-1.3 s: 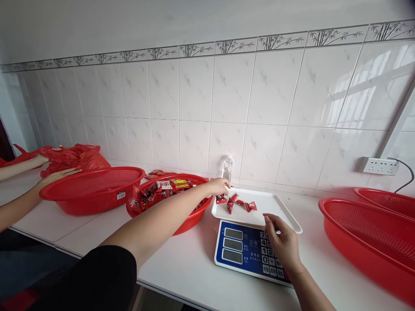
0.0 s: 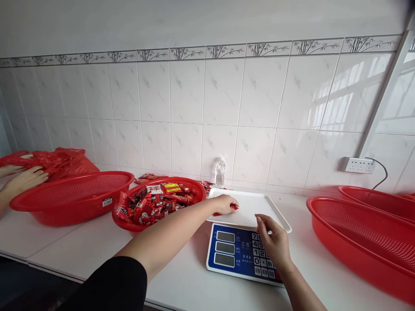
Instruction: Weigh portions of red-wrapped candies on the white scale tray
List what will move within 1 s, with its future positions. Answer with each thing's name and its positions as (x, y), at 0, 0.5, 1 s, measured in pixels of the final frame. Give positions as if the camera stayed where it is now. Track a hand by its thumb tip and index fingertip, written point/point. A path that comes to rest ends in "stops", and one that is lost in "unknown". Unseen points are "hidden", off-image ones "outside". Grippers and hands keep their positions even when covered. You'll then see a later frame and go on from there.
left hand: (235, 213)/(239, 208) (238, 218)/(241, 206) (231, 203)/(240, 199)

